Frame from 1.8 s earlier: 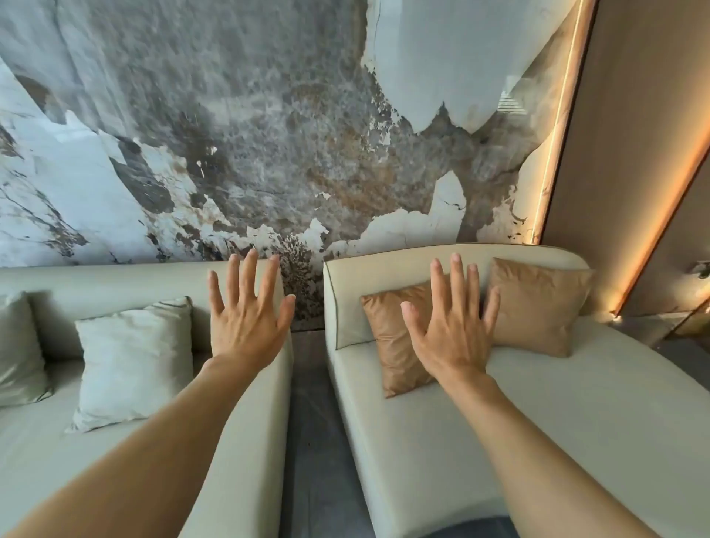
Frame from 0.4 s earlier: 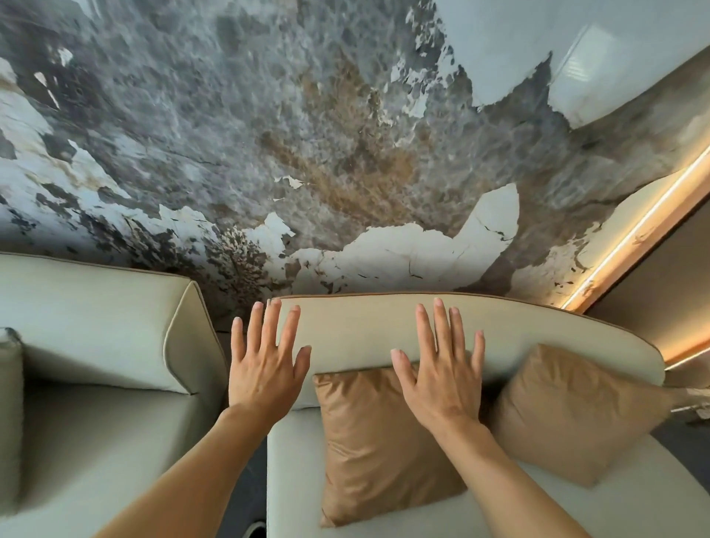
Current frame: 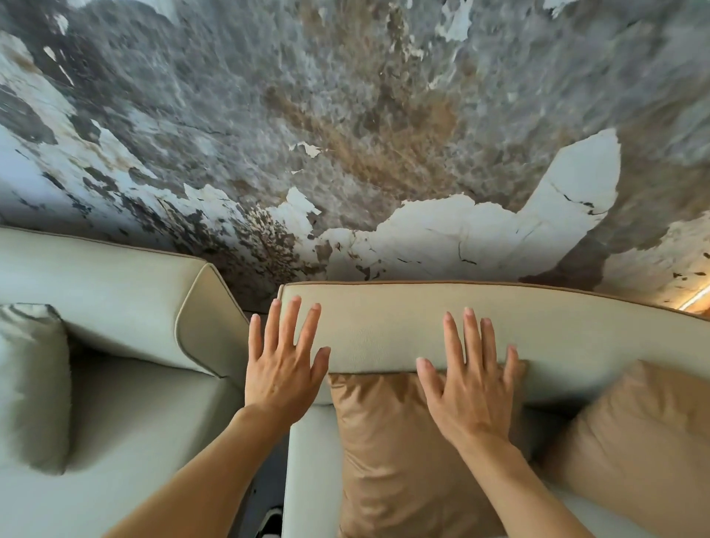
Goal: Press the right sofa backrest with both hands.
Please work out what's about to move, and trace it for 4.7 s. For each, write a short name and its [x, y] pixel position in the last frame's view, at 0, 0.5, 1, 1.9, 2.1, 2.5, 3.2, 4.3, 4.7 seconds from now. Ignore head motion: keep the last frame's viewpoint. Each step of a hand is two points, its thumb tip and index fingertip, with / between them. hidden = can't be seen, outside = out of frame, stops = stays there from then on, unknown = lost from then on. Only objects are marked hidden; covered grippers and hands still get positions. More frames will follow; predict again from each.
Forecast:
cream curved chaise sofa: [521, 433] [521, 433] [463, 367] [471, 328] [473, 324] [476, 316] [495, 332] [539, 353] [539, 353]
left hand: [324, 349]/[311, 307] [339, 330]/[329, 301] [340, 322]/[330, 295] [355, 271]/[348, 247] [358, 265]/[351, 241] [364, 252]/[358, 229] [366, 250]/[359, 230] [592, 307]/[585, 272] [577, 310]/[571, 280]
right hand: [423, 355]/[451, 315] [406, 339]/[425, 310] [404, 330]/[424, 303] [412, 283]/[433, 261] [414, 277]/[434, 257] [417, 266]/[438, 247] [416, 266]/[437, 246] [657, 331]/[688, 306] [644, 330]/[669, 310]

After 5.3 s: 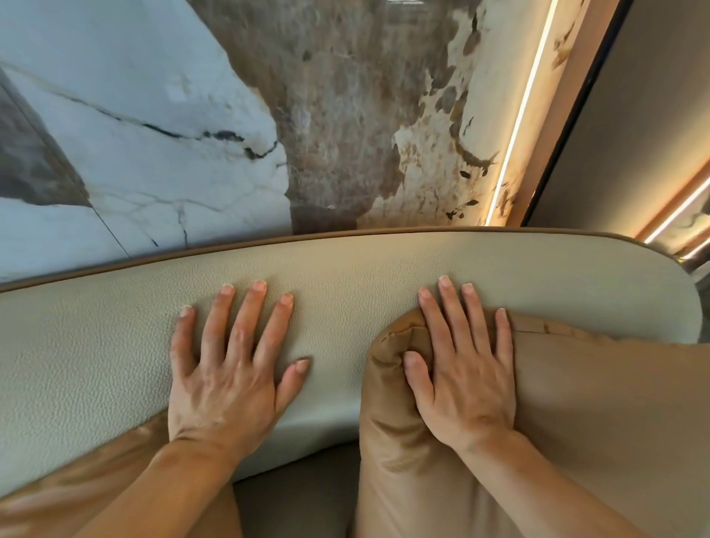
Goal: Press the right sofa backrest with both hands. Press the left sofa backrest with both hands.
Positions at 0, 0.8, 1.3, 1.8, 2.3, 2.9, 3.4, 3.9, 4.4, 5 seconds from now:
cream curved chaise sofa: [316, 422] [309, 425] outside stops
left hand: [297, 353]/[274, 295] [299, 346]/[279, 286] [140, 530]/[90, 385] unknown
right hand: [410, 343]/[426, 290] [405, 331]/[420, 280] [421, 404]/[441, 309] unknown

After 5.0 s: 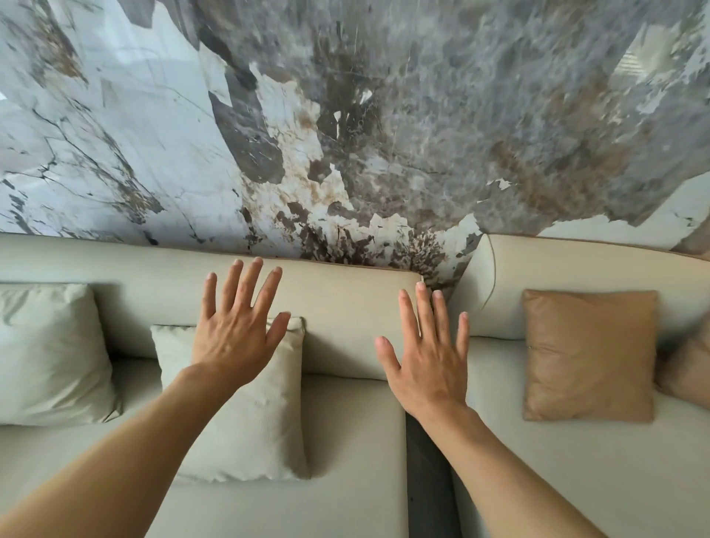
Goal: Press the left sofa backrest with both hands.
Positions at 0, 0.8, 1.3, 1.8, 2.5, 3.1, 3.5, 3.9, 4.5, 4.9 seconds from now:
cream sofa with curved armrest: [155, 433] [155, 433] [285, 304] [288, 287] [290, 276] [293, 272] [295, 282] [204, 394] stops
left hand: [287, 312]/[275, 269] [300, 296]/[295, 274] [301, 287]/[295, 266] [306, 271]/[298, 252] [310, 254]/[303, 236] [311, 249]/[304, 232] [312, 249]/[304, 232] [315, 255]/[305, 235] [211, 264]/[197, 233] [11, 285]/outside
right hand: [383, 335]/[406, 293] [360, 305]/[375, 283] [361, 297]/[374, 277] [365, 277]/[376, 258] [366, 259]/[376, 241] [366, 255]/[376, 236] [365, 255]/[376, 238] [361, 256]/[371, 237] [278, 256]/[290, 223] [120, 259]/[142, 212]

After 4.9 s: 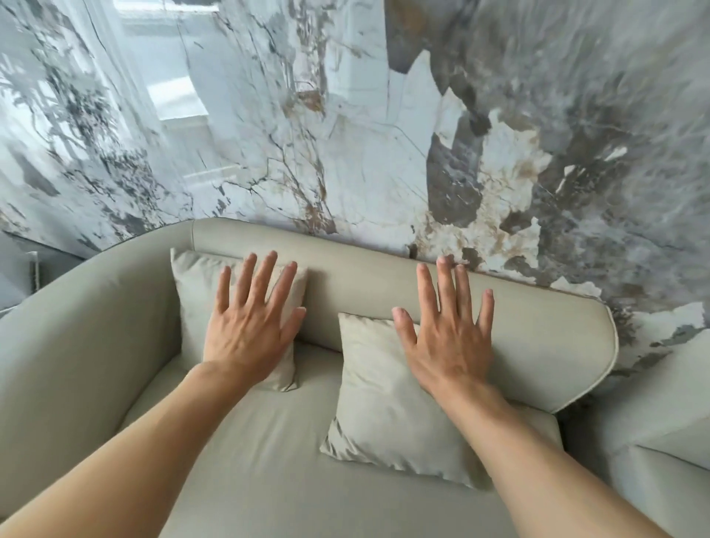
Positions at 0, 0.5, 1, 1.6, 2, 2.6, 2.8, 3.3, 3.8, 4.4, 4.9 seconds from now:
cream sofa with curved armrest: [300, 422] [300, 422] [300, 422] [300, 422] [308, 336] [313, 331] [316, 331] [323, 334] [308, 409] stops
left hand: [298, 309]/[286, 267] [239, 285]/[226, 251] [224, 250]/[212, 227] [227, 252]/[227, 231] [239, 263]/[236, 243] [250, 256]/[246, 233] [250, 255]/[246, 233] [248, 253]/[246, 234] [222, 249]/[223, 231] [99, 193]/[107, 168] [36, 175]/[56, 151]
right hand: [402, 307]/[428, 260] [322, 281]/[344, 250] [289, 260]/[313, 240] [259, 272]/[279, 259] [266, 277]/[283, 259] [275, 264]/[291, 249] [275, 262]/[291, 248] [274, 266]/[290, 251] [255, 256]/[277, 242] [168, 181]/[205, 160] [90, 180]/[133, 163]

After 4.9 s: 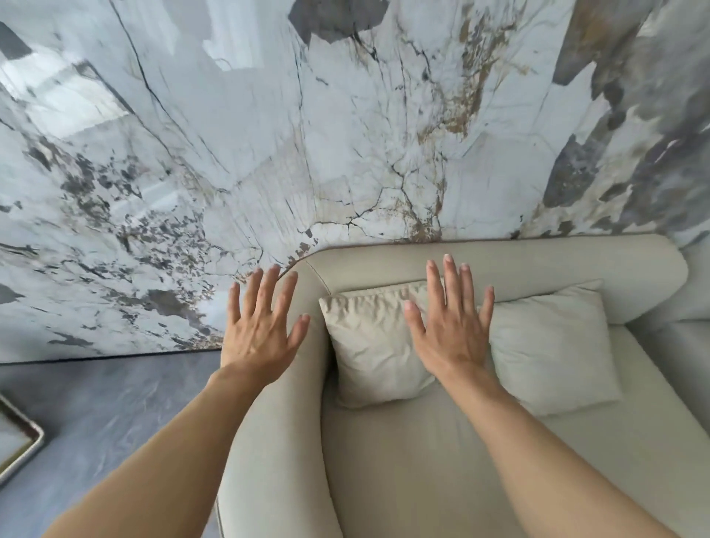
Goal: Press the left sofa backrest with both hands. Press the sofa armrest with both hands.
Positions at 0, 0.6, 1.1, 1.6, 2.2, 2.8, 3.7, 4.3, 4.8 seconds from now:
cream sofa with curved armrest: [472, 410] [472, 410] [472, 410] [472, 410] [472, 410] [472, 410] [318, 364] [349, 363] [370, 359]
left hand: [304, 314]/[288, 273] [307, 297]/[301, 254] [297, 257]/[308, 233] [301, 283]/[334, 258] [196, 286]/[245, 264] [225, 310]/[266, 301] [261, 350]/[287, 340] [284, 351]/[309, 341] [309, 348]/[333, 338]
right hand: [410, 300]/[435, 263] [397, 312]/[429, 281] [355, 275]/[400, 266] [331, 338]/[395, 348] [196, 364]/[256, 384] [209, 371]/[249, 393] [247, 410]/[273, 427] [271, 411]/[298, 428] [300, 408]/[327, 424]

